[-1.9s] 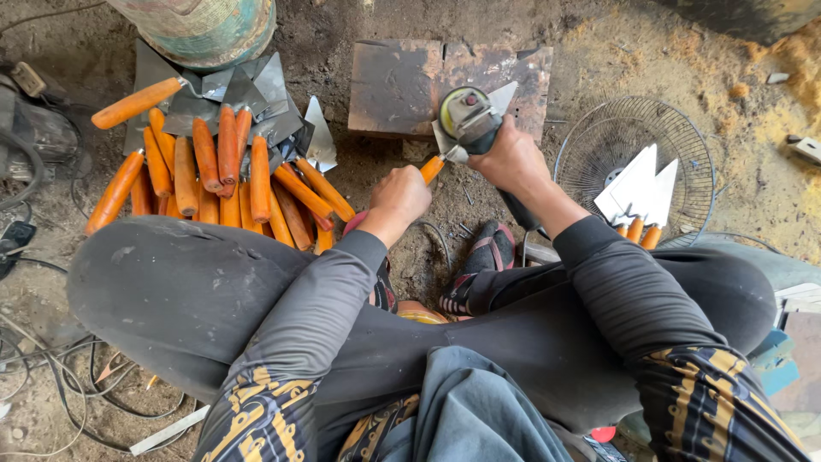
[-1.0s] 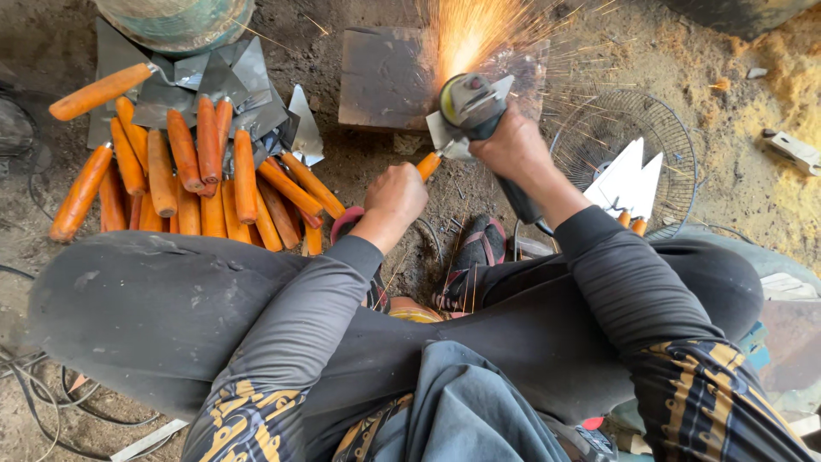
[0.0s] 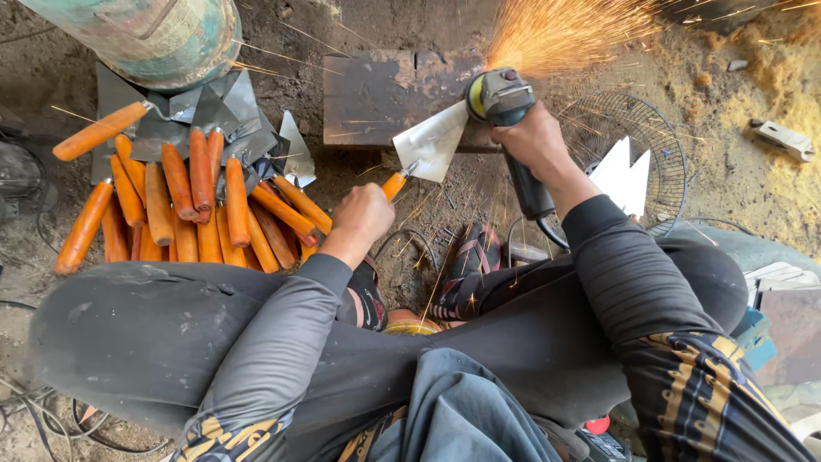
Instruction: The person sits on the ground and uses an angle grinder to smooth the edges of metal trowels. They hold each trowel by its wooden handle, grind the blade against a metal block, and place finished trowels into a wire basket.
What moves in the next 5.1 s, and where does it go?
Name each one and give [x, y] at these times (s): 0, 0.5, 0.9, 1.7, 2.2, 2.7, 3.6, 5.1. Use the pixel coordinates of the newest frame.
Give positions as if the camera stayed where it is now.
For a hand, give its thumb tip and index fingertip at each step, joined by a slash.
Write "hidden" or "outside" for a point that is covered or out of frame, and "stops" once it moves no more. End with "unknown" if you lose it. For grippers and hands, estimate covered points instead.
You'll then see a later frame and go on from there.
angle grinder: [511, 126] [482, 132] [440, 153] [427, 152] [501, 133] [446, 149] [477, 127] [496, 130]
trowel with orange wooden handle: [413, 164] [409, 167] [410, 167] [407, 165] [406, 159] [404, 159] [400, 154] [401, 150]
left hand: [386, 204]/[379, 203] [384, 206]/[376, 204] [388, 207]/[377, 202] [381, 202]/[374, 198] [375, 196]/[366, 191] [369, 195]/[365, 189] [362, 190]/[357, 183] [360, 183]/[354, 178]
right hand: [494, 132]/[514, 117] [465, 149]/[491, 120] [430, 173]/[461, 137] [421, 172]/[449, 139] [482, 147]/[511, 127] [435, 168]/[466, 137] [459, 143]/[490, 114] [478, 151]/[514, 123]

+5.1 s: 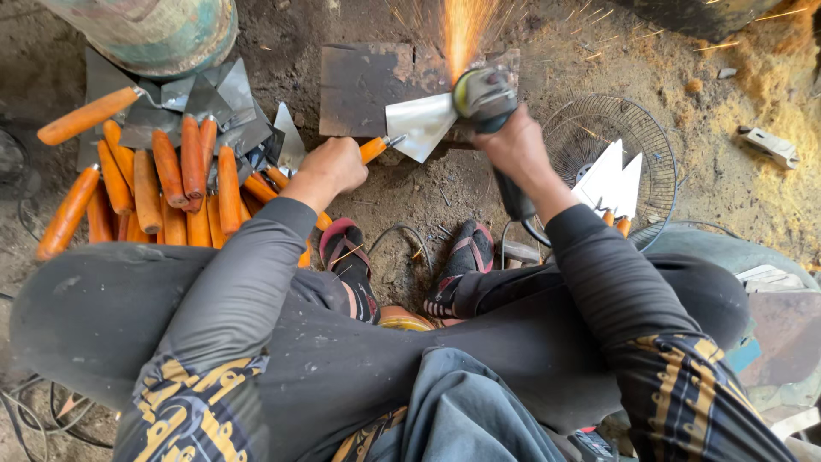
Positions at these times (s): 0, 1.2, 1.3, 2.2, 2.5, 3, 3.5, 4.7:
angle grinder: [494, 122] [490, 115] [464, 124] [541, 106] [533, 101] [461, 150] [470, 145] [478, 149]
trowel with orange wooden handle: [399, 137] [398, 137] [398, 137] [404, 118] [425, 130] [426, 140] stops
left hand: [356, 169]/[350, 163] [354, 171]/[351, 164] [355, 171]/[350, 164] [372, 155]/[358, 128] [416, 156]/[408, 168] [419, 174]/[410, 187] stops
right hand: [476, 142]/[511, 115] [473, 131]/[505, 107] [448, 146]/[480, 116] [518, 106]/[541, 94] [509, 120]/[537, 93] [449, 168]/[480, 135] [455, 162]/[489, 124] [464, 168]/[497, 137]

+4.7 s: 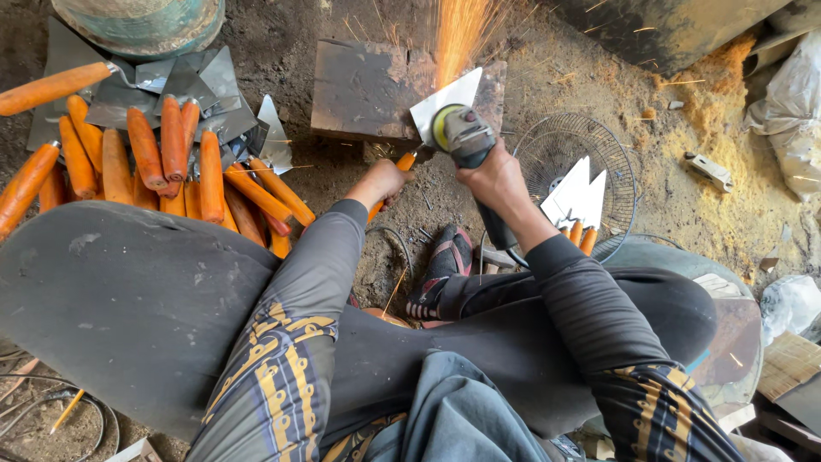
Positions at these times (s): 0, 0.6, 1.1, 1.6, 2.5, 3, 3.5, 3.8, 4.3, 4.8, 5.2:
angle grinder: [475, 157] [475, 154] [473, 148] [471, 143] [468, 152] [464, 148] [469, 151] [473, 153] [466, 167] [460, 146] [515, 126]
trowel with orange wooden handle: [423, 142] [424, 142] [423, 141] [423, 142] [423, 145] [425, 144] [425, 145] [425, 141] [424, 140] [415, 155] [417, 159]
left hand: [414, 175]/[401, 187] [413, 177]/[399, 187] [414, 176]/[400, 187] [413, 177]/[400, 190] [414, 177]/[399, 191] [415, 177]/[402, 189] [414, 178]/[402, 186] [416, 177]/[408, 185] [415, 179]/[411, 189] [403, 185]/[390, 196] [401, 194]/[384, 204]
right hand: [461, 174]/[493, 147] [458, 172]/[490, 142] [459, 161]/[493, 132] [460, 160]/[493, 128] [456, 169]/[486, 140] [449, 171]/[480, 140] [455, 173]/[485, 145] [457, 180]/[489, 150] [456, 189]/[486, 151] [451, 164]/[481, 137] [497, 131]/[521, 119]

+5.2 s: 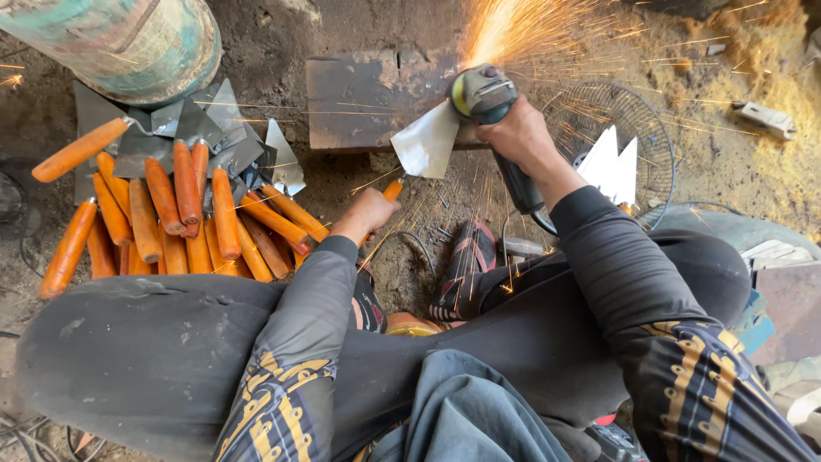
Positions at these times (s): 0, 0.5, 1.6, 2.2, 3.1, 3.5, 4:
angle grinder: [496, 121] [429, 152] [444, 143] [494, 117] [481, 129] [469, 132] [458, 146]
right hand: [477, 129]/[502, 111] [423, 171]/[450, 136] [433, 164]/[460, 135] [479, 132]/[494, 112] [461, 143]/[485, 120] [455, 144]/[483, 111] [446, 165]/[475, 130]

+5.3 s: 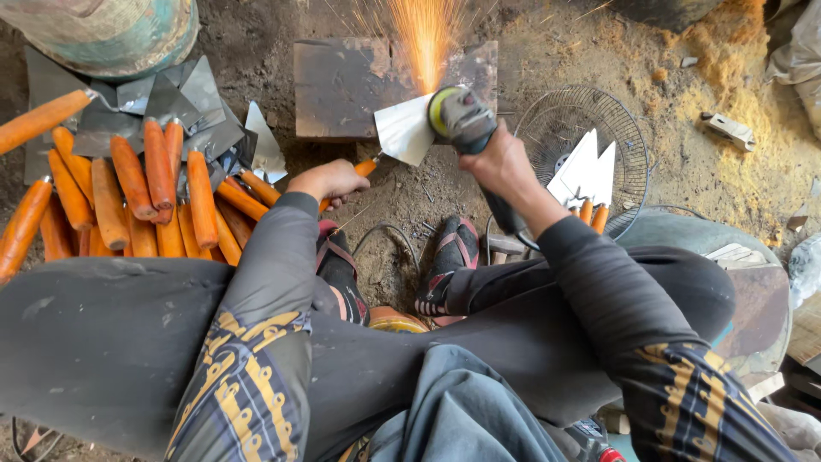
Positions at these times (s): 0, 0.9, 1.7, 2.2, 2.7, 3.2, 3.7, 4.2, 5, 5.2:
angle grinder: [475, 140] [486, 133] [452, 149] [458, 137] [486, 119] [467, 130] [457, 133] [599, 87] [750, 221] [751, 225]
trowel with orange wooden handle: [387, 150] [389, 152] [377, 149] [380, 148] [386, 149] [384, 149] [386, 150] [463, 156] [574, 188] [576, 194]
left hand: [369, 184]/[355, 192] [365, 184]/[353, 192] [362, 183]/[350, 191] [363, 185]/[351, 192] [364, 185]/[351, 191] [363, 188]/[350, 193] [362, 186]/[348, 192] [417, 187]/[416, 178] [543, 228]/[540, 214] [551, 227]/[546, 214]
right hand: [461, 162]/[488, 125] [471, 151]/[497, 125] [434, 175]/[465, 142] [443, 158]/[470, 128] [468, 133]/[499, 110] [455, 148]/[484, 125] [444, 154]/[472, 117] [586, 79]/[592, 71] [789, 194]/[743, 184] [790, 198]/[749, 181]

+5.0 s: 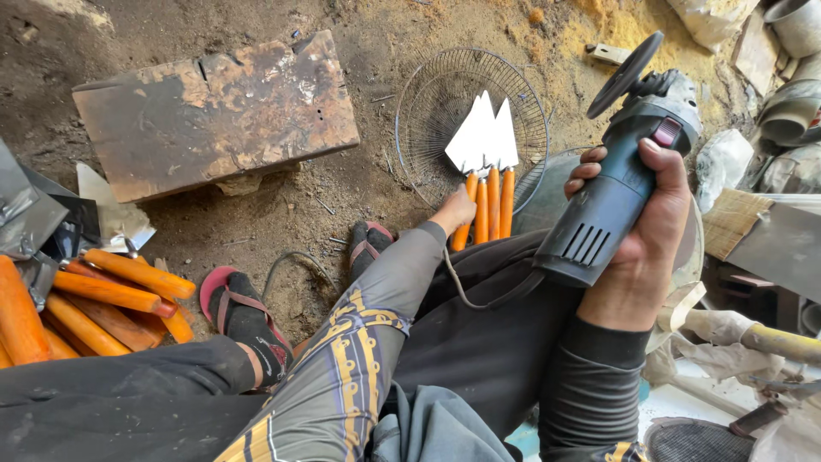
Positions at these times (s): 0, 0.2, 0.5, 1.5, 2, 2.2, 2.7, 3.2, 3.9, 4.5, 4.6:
angle grinder: [622, 180] [621, 186] [606, 224] [532, 183] [329, 147] [325, 172] [316, 179] [309, 163] [323, 170] [326, 175] [318, 179]
trowel with orange wooden handle: [472, 164] [473, 171] [457, 197] stops
trowel with orange wooden handle: hidden hidden hidden outside [254, 157] [249, 157] [258, 162] [261, 164] [257, 166] stops
left hand: [468, 203]/[462, 187] [474, 200]/[468, 186] [445, 193]/[447, 174] outside [291, 204]/[271, 211] [291, 202]/[274, 204] [297, 210]/[287, 214] [298, 210]/[291, 218] [295, 208]/[288, 214] stops
right hand: [650, 144]/[609, 138] [648, 152]/[612, 137] [637, 142]/[617, 145] [545, 152]/[524, 155] [338, 190]/[363, 132] [326, 207]/[349, 149] [318, 212]/[341, 153] [310, 192]/[336, 137] [320, 198]/[347, 153] [322, 205]/[352, 159] [315, 210]/[344, 158]

